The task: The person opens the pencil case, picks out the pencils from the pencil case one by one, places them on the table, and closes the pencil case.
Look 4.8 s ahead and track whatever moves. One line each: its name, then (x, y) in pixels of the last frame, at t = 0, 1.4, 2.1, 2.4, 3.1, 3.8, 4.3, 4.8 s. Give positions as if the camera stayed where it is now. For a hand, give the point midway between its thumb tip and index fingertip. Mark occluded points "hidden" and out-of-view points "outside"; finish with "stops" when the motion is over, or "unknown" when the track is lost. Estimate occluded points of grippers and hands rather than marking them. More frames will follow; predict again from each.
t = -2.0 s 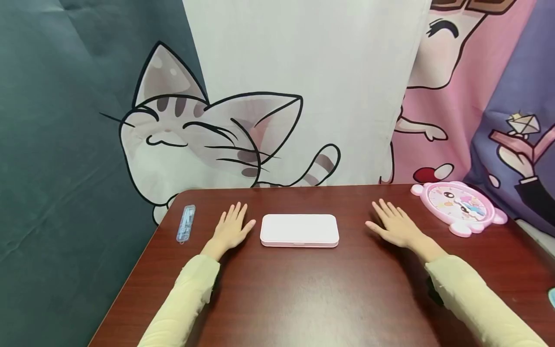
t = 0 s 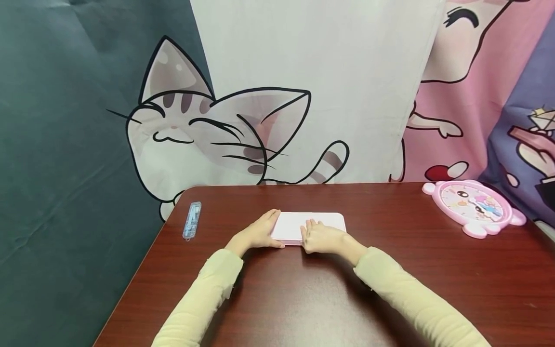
dark blue pencil: hidden hidden hidden hidden (329, 217) (373, 211) (378, 217) (378, 216)
left hand: (281, 229) (274, 216) (276, 218) stops
right hand: (304, 233) (345, 196) (327, 230) (326, 231) (345, 219) (393, 213) (399, 220) (397, 220)

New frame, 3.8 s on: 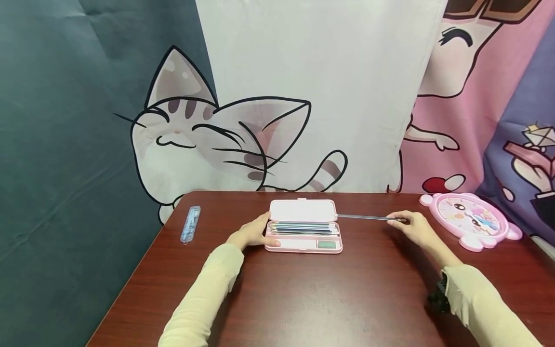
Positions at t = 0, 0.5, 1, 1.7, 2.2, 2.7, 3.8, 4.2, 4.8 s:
dark blue pencil: hidden hidden hidden hidden hidden (300, 231) (338, 222) (364, 221) (371, 223)
right hand: (389, 221) (396, 229) (394, 229) (371, 222) (317, 232) (314, 235) (345, 227) (376, 227) (388, 231)

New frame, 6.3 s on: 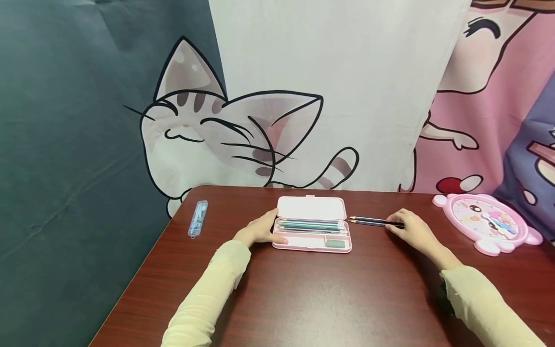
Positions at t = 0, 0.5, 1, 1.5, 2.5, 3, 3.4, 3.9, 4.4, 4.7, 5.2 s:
green pencil: hidden hidden (309, 225) (308, 225) (339, 226) (369, 228) (390, 229) stops
right hand: (389, 226) (356, 226) (332, 230) (330, 231) (359, 226) (390, 230) (410, 234) (409, 234) (387, 228) (357, 226) (334, 232)

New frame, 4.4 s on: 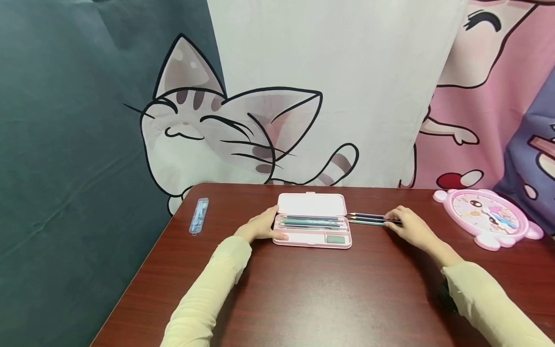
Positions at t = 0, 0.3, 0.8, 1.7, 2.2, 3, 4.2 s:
dark blue pencil: hidden hidden (311, 224) (325, 219) (367, 215) (384, 224) (388, 227)
right hand: (386, 224) (357, 223) (334, 229) (358, 222) (389, 221) (412, 231) (342, 223)

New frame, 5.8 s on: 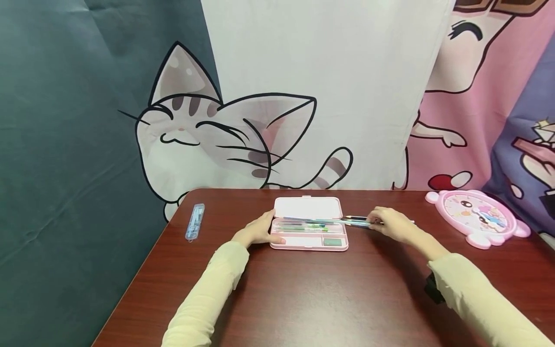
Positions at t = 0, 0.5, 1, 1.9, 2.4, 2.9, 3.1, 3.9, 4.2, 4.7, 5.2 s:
green pencil: (349, 222) (379, 228) stops
dark blue pencil: hidden (308, 220) (308, 220) (308, 220) (308, 220) (310, 217) (312, 218) (366, 218) (379, 227) (381, 229) (385, 227)
right hand: (371, 227) (409, 236) (409, 236) (359, 222) (327, 225) (328, 223) (326, 222) (383, 225) (403, 232) (404, 235) (383, 230)

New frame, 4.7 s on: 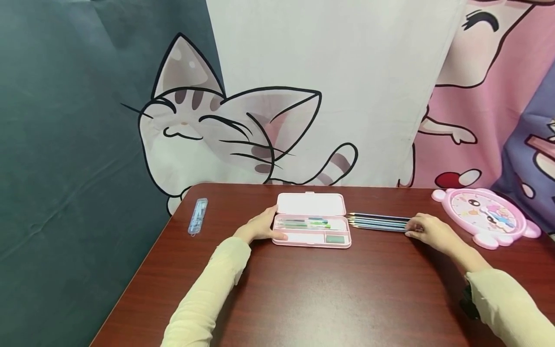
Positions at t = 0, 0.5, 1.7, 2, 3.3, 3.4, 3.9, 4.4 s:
green pencil: hidden hidden (309, 227) (325, 225) (389, 231) (388, 231) (393, 232) (393, 232)
left hand: (284, 220) (284, 220) (284, 221) (284, 220) (284, 220) (284, 220) (283, 220) (276, 208)
right hand: (409, 234) (387, 228) (333, 231) (349, 228) (410, 237) (410, 237) (386, 228) (344, 211)

